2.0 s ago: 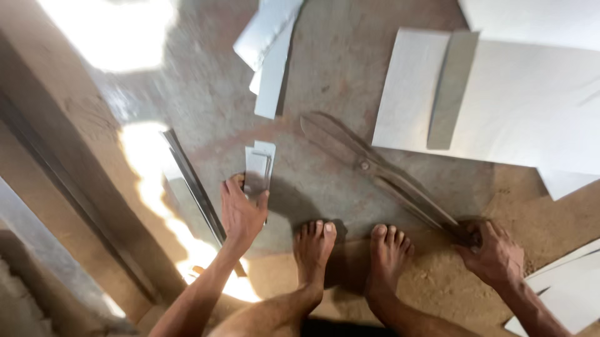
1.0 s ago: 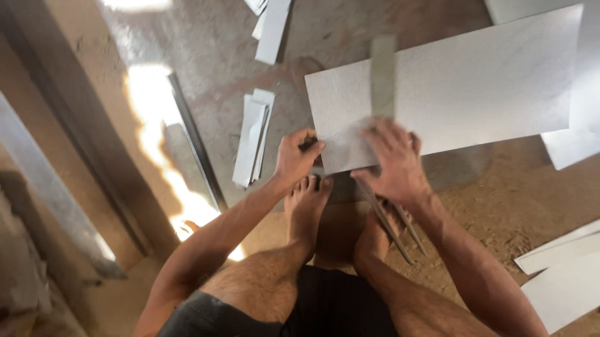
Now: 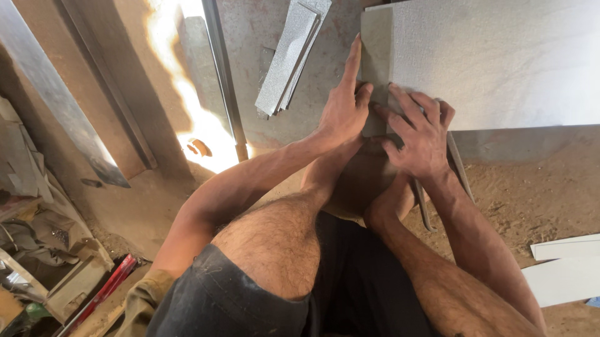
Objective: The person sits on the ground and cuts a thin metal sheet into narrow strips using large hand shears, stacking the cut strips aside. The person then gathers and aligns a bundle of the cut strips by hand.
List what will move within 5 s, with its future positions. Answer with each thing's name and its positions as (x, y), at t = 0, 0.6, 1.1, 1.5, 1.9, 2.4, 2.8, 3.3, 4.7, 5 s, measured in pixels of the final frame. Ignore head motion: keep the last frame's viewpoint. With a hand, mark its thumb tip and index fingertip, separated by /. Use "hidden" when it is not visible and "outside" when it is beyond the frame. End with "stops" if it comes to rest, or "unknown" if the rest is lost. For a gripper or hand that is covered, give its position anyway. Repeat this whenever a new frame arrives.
large metal hand shears: (431, 183) (431, 183) (431, 183) (408, 75) (417, 64) (452, 112) (439, 111) (435, 112) (438, 83) (416, 60)
large silver metal sheet: (487, 64) (488, 56) (552, 34) outside (529, 1) (557, 9) (558, 8) (555, 3) (599, 0) (599, 0)
dull grey template strip: (376, 67) (380, 57) (384, 47) outside (428, 0) (438, 13) (437, 11) outside (423, 22) (321, 13)
left hand: (369, 90)/(353, 39) (370, 76)/(358, 21) (368, 75)/(358, 14) outside outside outside outside outside (413, 37)/outside (297, 33)/outside
right hand: (380, 140)/(381, 111) (372, 129)/(383, 98) (434, 150)/(456, 134) (431, 208)/(447, 205) (420, 212)/(436, 216) (414, 182)/(421, 176) (411, 241)/(413, 229) (414, 230)/(418, 230) (431, 190)/(437, 194) (452, 180)/(451, 180)

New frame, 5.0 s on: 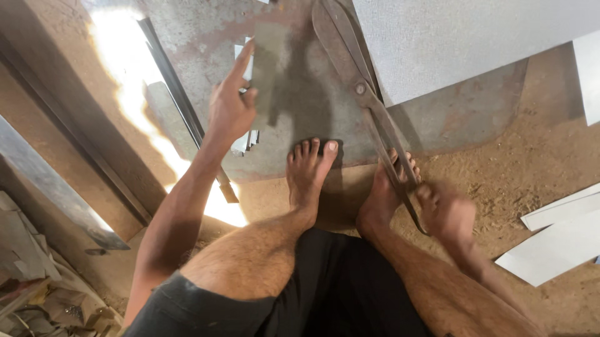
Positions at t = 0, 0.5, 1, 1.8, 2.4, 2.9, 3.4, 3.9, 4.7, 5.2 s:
large metal hand shears: (361, 90) (409, 191) (409, 191) (409, 191) (409, 191) (409, 191) (370, 97) (398, 131) (394, 120) (392, 117)
large silver metal sheet: (469, 37) (469, 37) (436, 62) (431, 64) (429, 66) (433, 61) (457, 32) (400, 17) (442, 29) (447, 42)
dull grey template strip: (267, 73) (254, 83) (249, 66) (334, 78) (335, 78) (334, 79) (356, 45) (361, 27) (360, 41) (357, 49)
left hand: (253, 91)/(249, 39) (260, 109)/(235, 76) (243, 93)/(238, 83) (333, 91)/(304, 43) (328, 99)/(309, 54) (332, 97)/(308, 44) (345, 29)/(329, 11) (341, 9)/(333, 12) (345, 24)/(333, 17) (347, 55)/outside
right hand: (423, 185)/(424, 186) (427, 81)/(419, 86) (385, 140)/(380, 142) (342, 145)/(353, 91) (344, 145)/(353, 92) (352, 147)/(362, 101) (413, 196)/(431, 191) (428, 232)/(420, 224) (413, 227)/(413, 218) (411, 223)/(416, 214)

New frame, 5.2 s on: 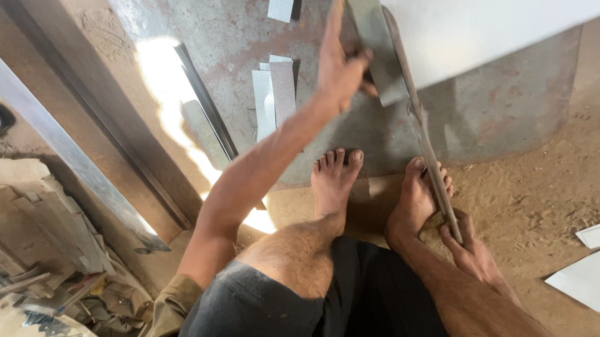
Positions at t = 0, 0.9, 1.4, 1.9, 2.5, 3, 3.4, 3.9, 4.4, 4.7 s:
large metal hand shears: (419, 117) (419, 117) (446, 196) (446, 196) (446, 196) (446, 196) (446, 196) (446, 196) (446, 196) (413, 115)
large silver metal sheet: (478, 33) (485, 46) (486, 28) (474, 30) (461, 59) (467, 45) (480, 41) (476, 47) (476, 43) (482, 30)
dull grey template strip: (379, 49) (384, 76) (295, 90) (301, 70) (297, 73) (308, 61) (365, 91) (364, 86) (365, 89) (360, 53)
narrow silver metal strip: hidden hidden (296, 99) hidden hidden (274, 87) stops
left hand: (368, 56)/outside (382, 94)/(352, 48) (286, 110)/(282, 70) (304, 103)/(279, 70) (291, 106)/(272, 78) (324, 108)/(297, 77) (368, 114)/(341, 79) (359, 105)/(333, 61) (363, 103)/(336, 59) (353, 67)/(323, 17)
right hand: (445, 228)/(450, 219) (447, 210)/(453, 214) (477, 151)/(489, 147) (417, 59)/outside (406, 34)/outside (407, 125)/(420, 97) (396, 154)/(380, 109) (383, 148)/(375, 114) (404, 151)/(406, 120) (473, 190)/(486, 183)

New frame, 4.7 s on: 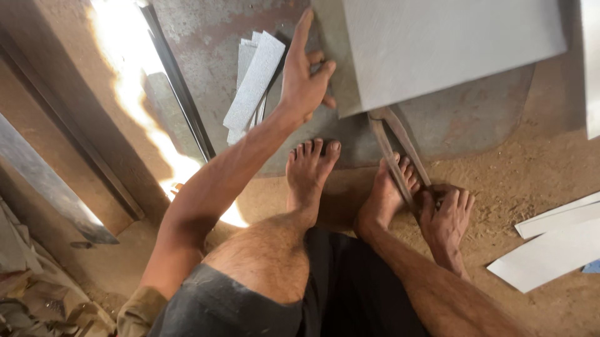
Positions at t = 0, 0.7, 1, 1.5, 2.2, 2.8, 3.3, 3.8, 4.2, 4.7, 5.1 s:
large metal hand shears: (382, 120) (392, 138) (391, 130) (387, 134) (381, 130) (377, 111) (400, 192) stops
large silver metal sheet: (450, 47) (431, 29) (457, 35) (448, 37) (446, 50) (446, 50) (461, 47) (416, 74) (412, 66) (412, 69) (412, 71)
dull grey template strip: (337, 54) (355, 37) (361, 46) (356, 42) (350, 61) (345, 80) (263, 68) (281, 88) (327, 104) (331, 100) (331, 101)
left hand: (330, 67)/(303, 12) (345, 5)/(341, 10) (347, 34)/outside (343, 37)/outside (344, 77)/(318, 28) (339, 95)/(314, 49) (263, 95)/(245, 60) (304, 107)/(275, 83) (345, 115)/(298, 78) (330, 120)/(301, 80) (328, 113)/(303, 78)
right hand: (429, 194)/(441, 188) (391, 184)/(400, 168) (410, 197)/(399, 180) (398, 237)/(398, 235) (397, 223)/(401, 227) (399, 207)/(407, 212) (400, 63)/outside (371, 51)/(377, 6) (347, 168)/(352, 97) (364, 146)/(342, 119) (360, 149)/(344, 127)

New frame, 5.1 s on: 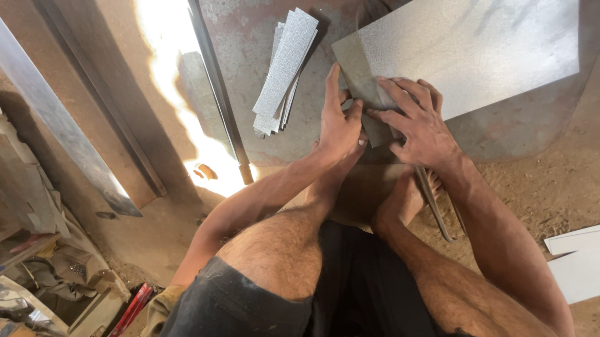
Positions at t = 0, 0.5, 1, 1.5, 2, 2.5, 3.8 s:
large metal hand shears: (431, 197) (404, 101) (424, 124) (422, 118) (412, 119) (416, 124) (402, 110)
large silver metal sheet: (464, 58) (477, 36) outside (480, 22) (468, 26) (513, 54) hidden
dull grey template strip: (363, 90) (359, 42) (390, 9) (398, 34) (396, 27) (399, 53) (302, 66)
left hand: (358, 104)/(334, 62) (351, 48)/outside outside outside/(383, 7) outside (389, 60)/(367, 3) (300, 92)/(286, 58)
right hand: (389, 145)/(374, 119) (424, 191)/(453, 174) (453, 248)/(442, 237) (426, 244)/(426, 235) (426, 229)/(429, 237) (430, 232)/(434, 239) unknown

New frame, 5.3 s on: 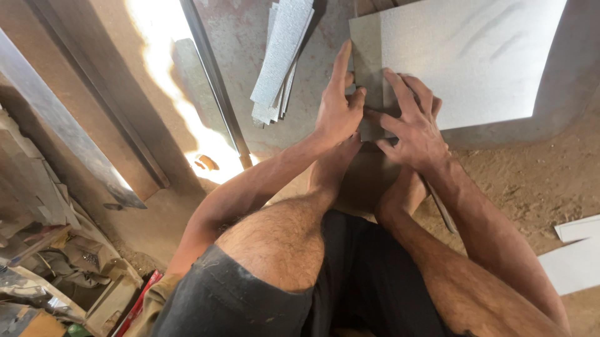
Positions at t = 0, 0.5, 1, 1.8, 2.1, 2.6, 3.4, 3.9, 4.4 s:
large metal hand shears: (441, 206) (411, 85) (435, 87) (424, 93) (422, 96) (423, 98) (408, 87) stops
large silver metal sheet: (459, 64) outside outside outside (493, 21) (501, 33) (486, 36) (533, 43) (449, 73)
dull grey template strip: (367, 77) (365, 8) (377, 6) (397, 3) (397, 27) (397, 42) (290, 48) (265, 55) (373, 88)
left hand: (360, 90)/(342, 42) outside unknown
right hand: (378, 142)/(370, 120) (433, 203)/(456, 199) (435, 221)/(441, 211) (433, 213)/(436, 217) (430, 228)/(435, 211) (437, 217)/(438, 215) (505, 92)/(567, 61) (415, 153)/(432, 143) (470, 115)/(521, 83)

